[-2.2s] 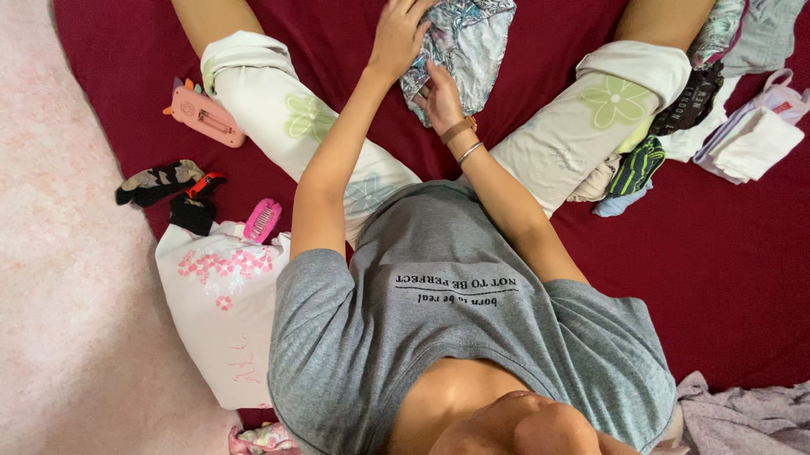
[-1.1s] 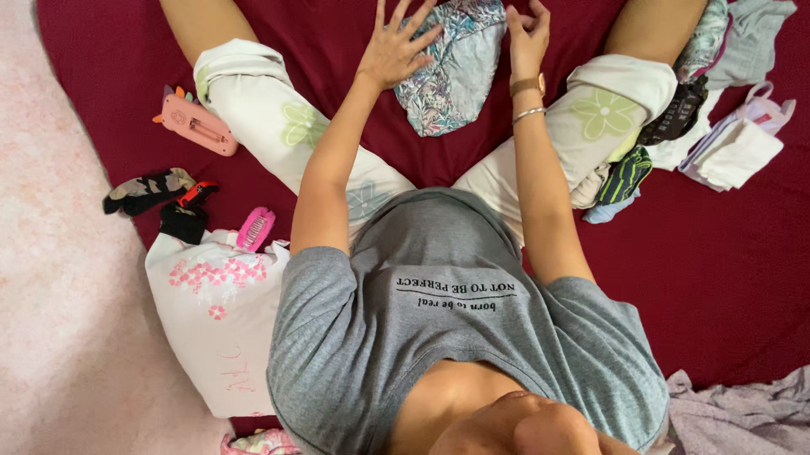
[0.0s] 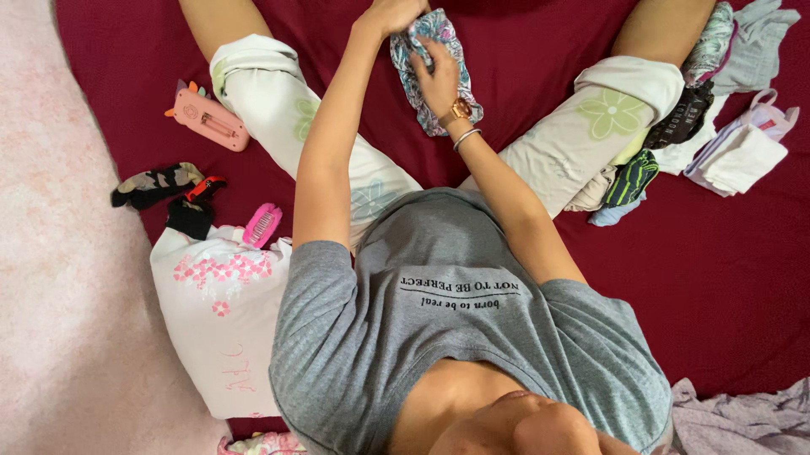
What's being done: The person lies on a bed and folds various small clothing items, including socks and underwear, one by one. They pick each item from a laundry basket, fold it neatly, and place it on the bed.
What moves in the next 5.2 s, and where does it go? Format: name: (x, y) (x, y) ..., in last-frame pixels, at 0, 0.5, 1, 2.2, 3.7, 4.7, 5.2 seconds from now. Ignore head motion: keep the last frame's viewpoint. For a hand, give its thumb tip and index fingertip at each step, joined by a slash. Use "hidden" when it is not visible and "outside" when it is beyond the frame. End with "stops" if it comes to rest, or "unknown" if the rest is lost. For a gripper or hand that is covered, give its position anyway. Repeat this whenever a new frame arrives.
leaf-print underwear: (430, 70) (433, 72) (433, 70) (423, 63) (422, 52) stops
left hand: (428, 13)/(426, 12) (429, 39)/(428, 10) unknown
right hand: (414, 54)/(418, 36) (435, 103)/(431, 88) (454, 119)/(453, 107) (449, 122)/(442, 114) (437, 92)/(430, 80) (433, 84)/(426, 68) (430, 98)/(430, 65)

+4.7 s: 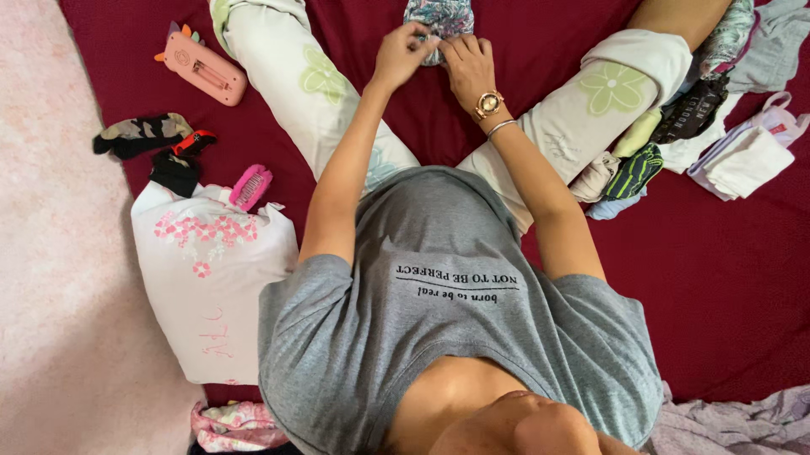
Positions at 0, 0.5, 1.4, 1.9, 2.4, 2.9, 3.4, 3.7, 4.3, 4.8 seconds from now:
leaf-print underwear: (439, 25) (441, 26) (439, 50) (444, 40) (443, 51) stops
left hand: (437, 45)/(427, 36) (442, 46)/(429, 39) (430, 36)/(432, 17) (433, 29)/(433, 24) (421, 45)/(428, 39) (438, 44)/(431, 31) (432, 35)/(430, 30) (429, 36)/(429, 29) (432, 35)/(433, 28) (431, 23)/(432, 25)
right hand: (444, 60)/(439, 41) (441, 75)/(444, 39) (454, 73)/(444, 58) (464, 54)/(454, 44) (452, 66)/(448, 63) (448, 79)/(444, 60) (455, 68)/(446, 51) (452, 74)/(443, 45) (455, 64)/(445, 42) (449, 71)/(448, 44)

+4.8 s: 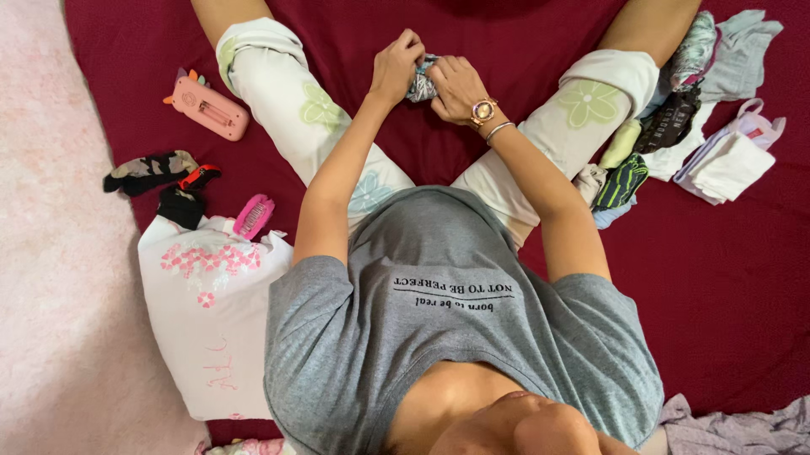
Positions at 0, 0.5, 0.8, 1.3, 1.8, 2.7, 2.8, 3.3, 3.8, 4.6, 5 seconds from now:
leaf-print underwear: (424, 78) (424, 78) (424, 77) (422, 79) (425, 77) (421, 81) (421, 79) (435, 53) (432, 51) (431, 48) (426, 57)
left hand: (416, 55)/(417, 57) (422, 63)/(425, 61) (421, 67)/(429, 59) (416, 70)/(431, 59) (416, 71)/(429, 60) (414, 70)/(426, 58) (413, 69)/(427, 55) (425, 53)/(433, 48) (416, 45)/(418, 41) (433, 46)/(426, 35) (429, 52)/(428, 43)
right hand: (435, 97)/(432, 72) (438, 87)/(435, 71) (438, 77)/(434, 66) (434, 89)/(433, 72) (419, 76)/(433, 64) (433, 72)/(427, 61) (433, 70)/(426, 62) (452, 48)/(447, 36) (445, 44)/(445, 40) (444, 49)/(446, 44) (436, 71)/(434, 35)

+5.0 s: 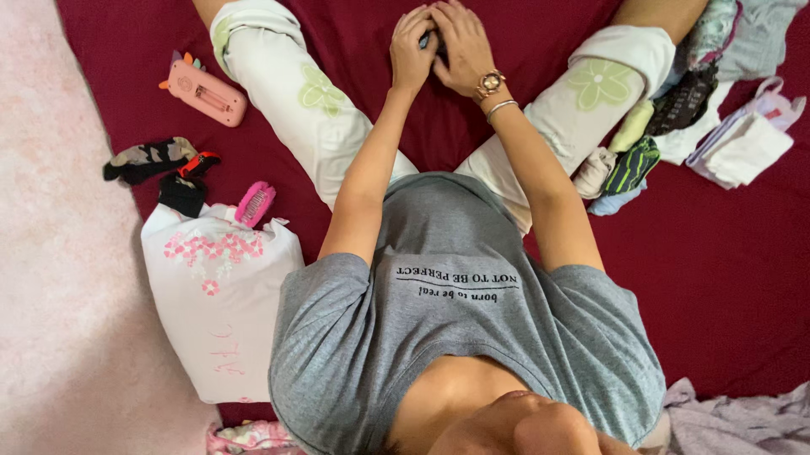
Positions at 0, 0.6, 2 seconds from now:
leaf-print underwear: (430, 38) (584, 42) (787, 87)
left hand: (434, 32)/(433, 23) (476, 56)/(479, 26) (466, 47)/(479, 17)
right hand: (441, 53)/(439, 14) (575, 69)/(607, 51) outside

